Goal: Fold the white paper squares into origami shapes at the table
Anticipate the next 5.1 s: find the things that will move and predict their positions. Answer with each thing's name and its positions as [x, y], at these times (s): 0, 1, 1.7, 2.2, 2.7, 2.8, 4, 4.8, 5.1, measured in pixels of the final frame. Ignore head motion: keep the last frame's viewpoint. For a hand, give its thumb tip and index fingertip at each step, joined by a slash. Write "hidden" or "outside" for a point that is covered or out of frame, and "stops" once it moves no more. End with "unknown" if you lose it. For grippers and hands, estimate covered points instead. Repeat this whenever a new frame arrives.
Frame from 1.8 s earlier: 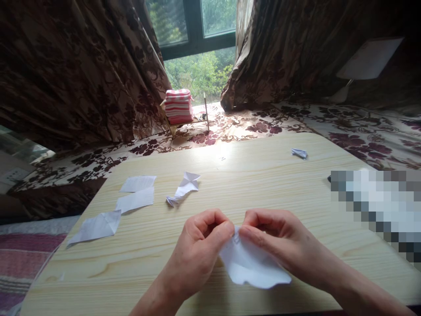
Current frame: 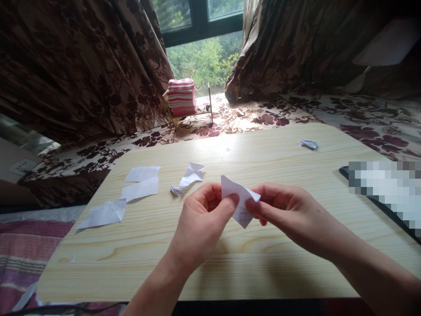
white paper square with diagonal creases: [239, 201] [237, 216] [236, 219] [237, 221] [236, 220] [236, 220] [239, 224] [234, 219] [234, 218]
left hand: [238, 193]/[238, 194] [232, 204]/[240, 211] [231, 206]/[240, 216] [232, 207]/[233, 225] [232, 209]/[236, 218] [233, 208]/[236, 216] [233, 207]/[232, 218] [221, 206]/[227, 207] [226, 206]/[230, 210]
right hand: [242, 205]/[245, 214] [257, 239]/[238, 225] [265, 237]/[249, 237] [255, 228]/[251, 237] [249, 229]/[245, 224] [248, 229]/[245, 225] [261, 236]/[242, 224] stops

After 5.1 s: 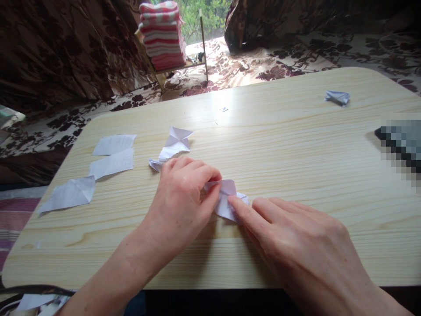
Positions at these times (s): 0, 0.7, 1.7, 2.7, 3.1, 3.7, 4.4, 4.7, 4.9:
white paper square with diagonal creases: [226, 198] [227, 196] [227, 196] [242, 164] [255, 115] [240, 118] [246, 127] [238, 118] [236, 116]
left hand: [216, 183]/[222, 188] [216, 178]/[219, 187] [216, 177]/[219, 187] [240, 173]/[225, 141] [255, 133]/[260, 145] [247, 125]/[252, 132] [254, 144]/[260, 149] [244, 139]/[245, 150] [243, 134]/[244, 141]
right hand: [258, 221]/[233, 203] [263, 223]/[234, 206] [258, 218]/[247, 225] [239, 186]/[250, 194] [264, 115]/[255, 137] [267, 104]/[262, 135] [254, 101]/[253, 133] [264, 102]/[255, 134] [240, 136]/[247, 146]

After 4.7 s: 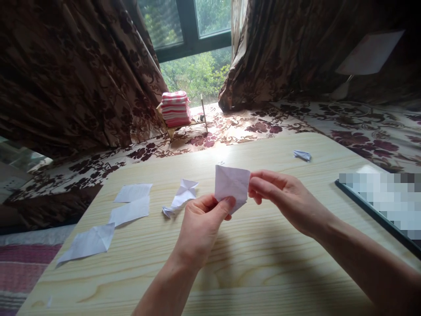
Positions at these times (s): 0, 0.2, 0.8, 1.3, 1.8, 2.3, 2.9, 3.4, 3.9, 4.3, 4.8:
white paper square with diagonal creases: [232, 185] [231, 184] [236, 208] [233, 222] [232, 225] [231, 223] [230, 211] [231, 215] stops
left hand: [237, 199]/[239, 206] [236, 197]/[238, 199] [231, 205]/[232, 209] [214, 219]/[226, 214] [215, 222]/[226, 221] [215, 222]/[220, 215] [226, 218]/[230, 222] [221, 214]/[221, 237] [222, 213]/[226, 231] [227, 208]/[234, 224] [226, 206]/[233, 213]
right hand: [245, 180]/[245, 194] [234, 200]/[240, 204] [239, 203]/[236, 206] [235, 206]/[234, 213] [230, 210]/[235, 218] [228, 208]/[235, 217] [230, 209]/[231, 215] [228, 209]/[228, 215] [232, 209]/[226, 217] [232, 210]/[230, 218] [230, 210]/[231, 217]

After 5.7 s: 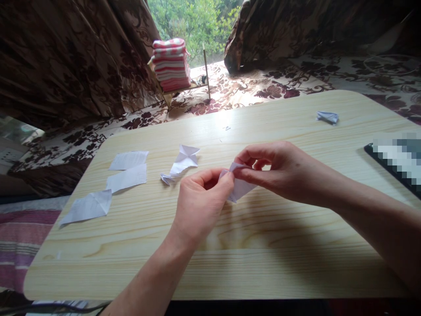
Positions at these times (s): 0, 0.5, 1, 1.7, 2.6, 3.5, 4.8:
white paper square with diagonal creases: [239, 183] [231, 182] [221, 175] [228, 172] [226, 174] [225, 171] [252, 189]
left hand: [235, 171]/[241, 170] [227, 170]/[233, 172] [215, 165]/[224, 158] [212, 187]/[225, 158] [216, 179]/[230, 163] [204, 164]/[211, 159] [243, 180]/[248, 175]
right hand: [232, 173]/[235, 180] [235, 169]/[234, 177] [236, 174]/[219, 169] [246, 176]/[231, 180] [246, 177]/[226, 179] [244, 173]/[241, 153] outside

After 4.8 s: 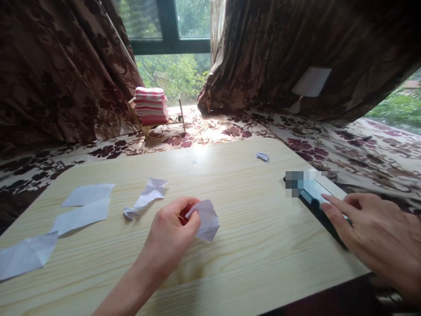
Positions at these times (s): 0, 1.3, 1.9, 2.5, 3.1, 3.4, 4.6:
white paper square with diagonal creases: [206, 219] [190, 209] [191, 211] [188, 214] [185, 209] [188, 212] [187, 213]
left hand: [198, 212]/[205, 207] [181, 205]/[188, 205] [182, 204]/[186, 208] [184, 204]/[190, 210] [182, 223]/[185, 222] [188, 234]/[192, 227] [189, 236]/[194, 220]
right hand: [320, 205]/[321, 196] [197, 208]/[192, 197] [206, 219]/[197, 218] [210, 222]/[192, 217] [209, 223]/[196, 223] [199, 204]/[196, 210] [194, 211]/[191, 215]

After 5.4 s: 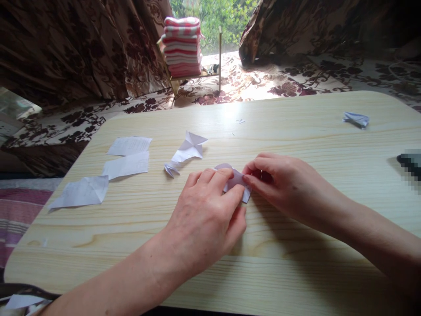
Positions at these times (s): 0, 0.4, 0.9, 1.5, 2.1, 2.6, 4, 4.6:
white paper square with diagonal creases: [236, 181] [237, 183] [236, 180] [237, 182] [237, 185] [237, 186] [256, 151] [258, 142]
left hand: [239, 200]/[242, 192] [229, 165]/[233, 170] [225, 168]/[231, 174] [227, 168]/[234, 174] [222, 171]/[235, 178] [224, 172]/[236, 177] [253, 148]/[257, 157] [261, 159]/[263, 164]
right hand: [246, 176]/[246, 184] [247, 177]/[247, 183] [247, 178]/[248, 182] [247, 178]/[246, 182] [250, 179]/[246, 188] [252, 181]/[245, 185] [258, 152]/[261, 156] [274, 136]/[264, 154]

